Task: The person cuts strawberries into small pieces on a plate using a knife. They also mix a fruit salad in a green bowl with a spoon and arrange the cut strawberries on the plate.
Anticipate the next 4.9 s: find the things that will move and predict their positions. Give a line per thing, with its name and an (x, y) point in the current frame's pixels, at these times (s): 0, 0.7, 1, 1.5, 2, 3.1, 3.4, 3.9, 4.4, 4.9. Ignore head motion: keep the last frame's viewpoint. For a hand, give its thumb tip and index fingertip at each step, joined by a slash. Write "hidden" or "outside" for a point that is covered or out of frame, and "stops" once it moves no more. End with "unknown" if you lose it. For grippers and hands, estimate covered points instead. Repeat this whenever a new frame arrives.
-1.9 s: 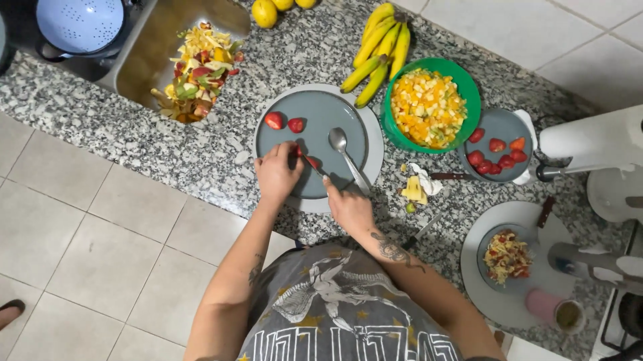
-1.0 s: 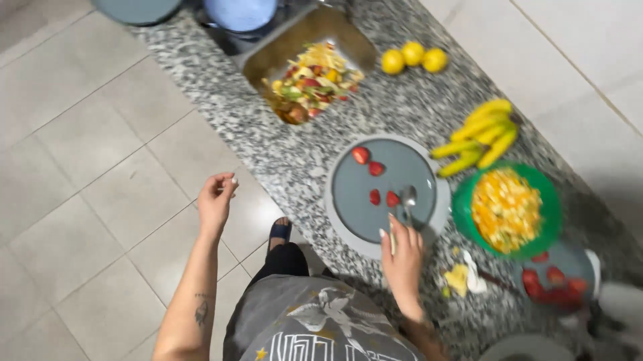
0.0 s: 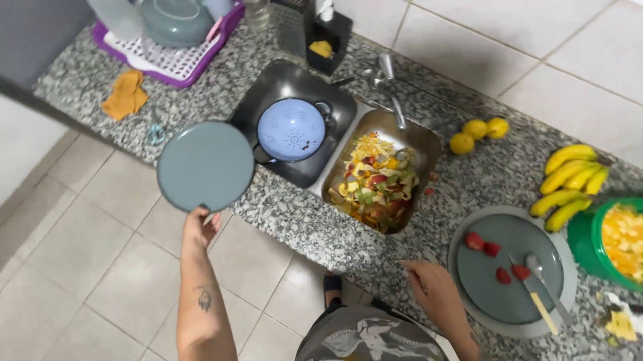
large gray plate: (206, 166) (445, 226) (625, 296) outside outside stops
yellow-handled knife: (532, 296) (532, 296) (532, 296) (532, 296) (532, 296) (537, 288) (557, 308) (531, 304) (513, 286) (549, 317)
small strawberry: (503, 276) (503, 276) (503, 276) (503, 276) (503, 276) (504, 277) (504, 278) (505, 282) (505, 278) (517, 285)
left hand: (206, 211)/(204, 208) (369, 274)/(366, 253) (526, 320)/(528, 309) outside/(636, 296) (618, 271)/(602, 279) (522, 283)/(531, 269) (508, 289)/(513, 279) (514, 292)/(513, 284) (510, 291)/(510, 282) (519, 291)/(534, 282)
right hand: (406, 274)/(400, 261) (517, 303)/(484, 300) outside/(635, 344) outside outside (574, 319)/(567, 301) (592, 338)/(579, 317) (558, 333)/(555, 315) (542, 320)/(535, 301) (584, 351)/(575, 332)

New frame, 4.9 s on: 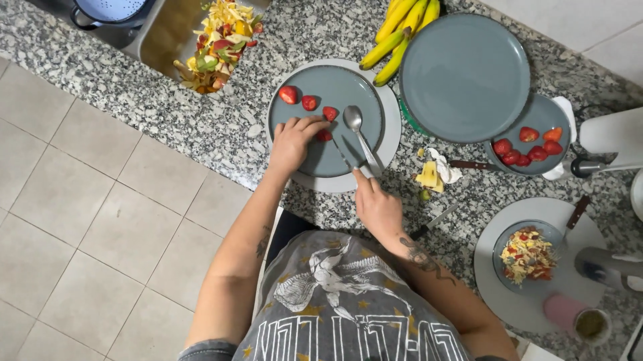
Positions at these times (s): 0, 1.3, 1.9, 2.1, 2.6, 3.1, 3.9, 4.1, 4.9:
yellow-handled knife: (350, 166) (334, 155) (337, 162) (332, 155) (325, 147) (329, 156) (333, 158) (328, 157) (331, 161)
left hand: (313, 136)/(327, 125) (316, 146)/(315, 135) (315, 145)/(312, 134) (315, 146)/(312, 135) (316, 146)/(311, 135) (314, 145)/(309, 135) stops
right hand: (360, 189)/(355, 171) (341, 176)/(334, 159) (345, 183)/(338, 166) (339, 176)/(335, 159) (332, 169)/(325, 150) (337, 177)/(332, 160) (340, 183)/(334, 165) (337, 178)/(331, 160) (340, 184)/(332, 166)

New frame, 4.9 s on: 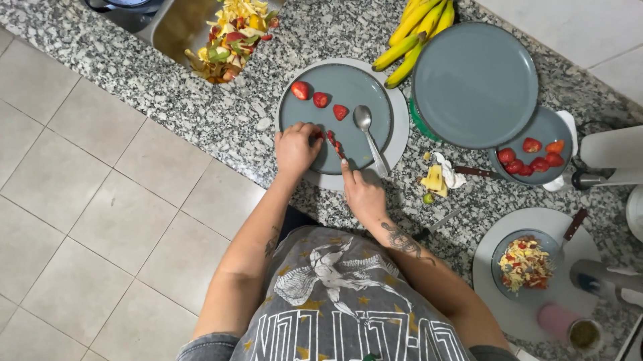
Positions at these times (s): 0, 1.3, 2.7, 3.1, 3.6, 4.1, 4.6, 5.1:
yellow-handled knife: (342, 158) (356, 152) (344, 158) (338, 156) (337, 156) (348, 157) (339, 153) (329, 143)
small strawberry: (328, 136) (341, 148) (345, 125) stops
small strawberry: (341, 112) (341, 112) (321, 144) (320, 146) (322, 146) (318, 140) stops
left hand: (320, 141)/(317, 133) (335, 145)/(338, 139) (317, 156)/(324, 139) (321, 152)/(324, 143) (324, 155)/(326, 144) (318, 149)/(316, 136) stops
right hand: (349, 182)/(343, 163) (366, 166)/(362, 156) (357, 178)/(349, 166) (350, 172)/(343, 163) (349, 173)/(342, 165) (359, 176)/(351, 162) (347, 173)/(341, 156) (336, 165)/(331, 146)

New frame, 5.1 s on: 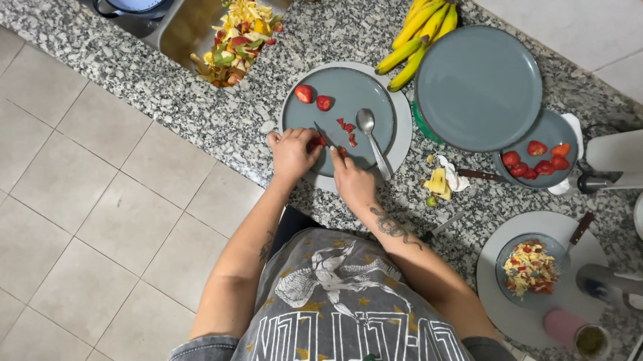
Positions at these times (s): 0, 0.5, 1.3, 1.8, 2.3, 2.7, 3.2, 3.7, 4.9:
yellow-handled knife: (332, 146) (341, 156) (344, 160) (329, 150) (344, 156) (328, 152) (338, 160) (326, 154) (345, 173)
small strawberry: (320, 141) (320, 139) (318, 139) (316, 139) (316, 139) (313, 139) (313, 139) (313, 138) (338, 137)
left hand: (319, 149)/(315, 137) (318, 145)/(314, 134) (317, 146)/(314, 135) (316, 146)/(310, 135) (315, 147)/(309, 136) (313, 146)/(308, 136) (313, 145)/(308, 136) (312, 145)/(306, 137) (312, 115)/(319, 96)
right hand: (339, 168)/(333, 150) (350, 179)/(345, 161) (352, 184)/(346, 166) (336, 171)/(331, 154) (352, 178)/(347, 160) (336, 173)/(330, 155) (344, 183)/(340, 164) (334, 174)/(329, 157) (353, 191)/(346, 179)

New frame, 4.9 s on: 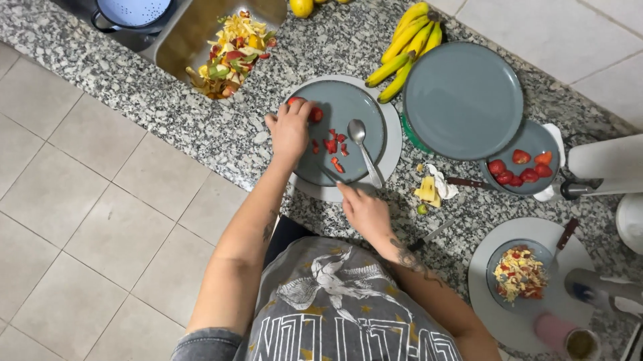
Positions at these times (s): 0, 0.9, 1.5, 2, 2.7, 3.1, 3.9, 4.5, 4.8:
yellow-handled knife: (337, 182) (332, 170) (324, 165) (318, 165) (326, 163) (320, 160) (310, 154) (332, 158) (336, 160)
small strawberry: (315, 114) (308, 156) (309, 156) (308, 159) (306, 150) stops
left hand: (303, 126)/(311, 107) (303, 166)/(307, 150) (304, 165)/(306, 151) (308, 169)/(312, 156) (302, 159)/(301, 145) (303, 156)/(298, 145) (301, 156)/(297, 147) (308, 154)/(299, 142) (289, 139)/(285, 132)
right hand: (344, 199)/(337, 187) (344, 186)/(334, 177) (334, 185)/(326, 174) (328, 182)/(322, 171) (335, 183)/(329, 168) (328, 181)/(321, 164) (317, 176)/(312, 157) (341, 179)/(337, 162) (343, 180)/(339, 166)

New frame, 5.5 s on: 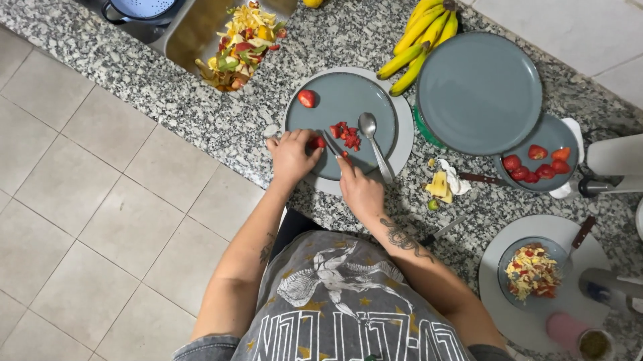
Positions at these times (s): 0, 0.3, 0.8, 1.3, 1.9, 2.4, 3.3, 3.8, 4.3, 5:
yellow-handled knife: (338, 154) (334, 154) (338, 163) (323, 144) (334, 154) (318, 141) (321, 151) (337, 161) (321, 151) (336, 165)
small strawberry: (320, 142) (318, 142) (315, 139) (313, 139) (313, 140) (311, 141) (313, 138) (311, 136) (311, 135) (338, 131)
left hand: (321, 150)/(315, 138) (320, 149)/(315, 137) (316, 147)/(311, 135) (314, 147)/(310, 136) (313, 147)/(309, 135) (312, 147)/(307, 137) (314, 148)/(306, 138) (312, 147)/(305, 137) (310, 147)/(303, 139) (333, 140)/(334, 126)
right hand: (346, 177)/(339, 161) (342, 177)/(337, 159) (344, 187)/(340, 170) (331, 164)/(326, 146) (342, 178)/(337, 159) (325, 163)/(320, 144) (328, 172)/(323, 154) (345, 182)/(339, 167) (327, 172)/(322, 155) (344, 182)/(338, 167)

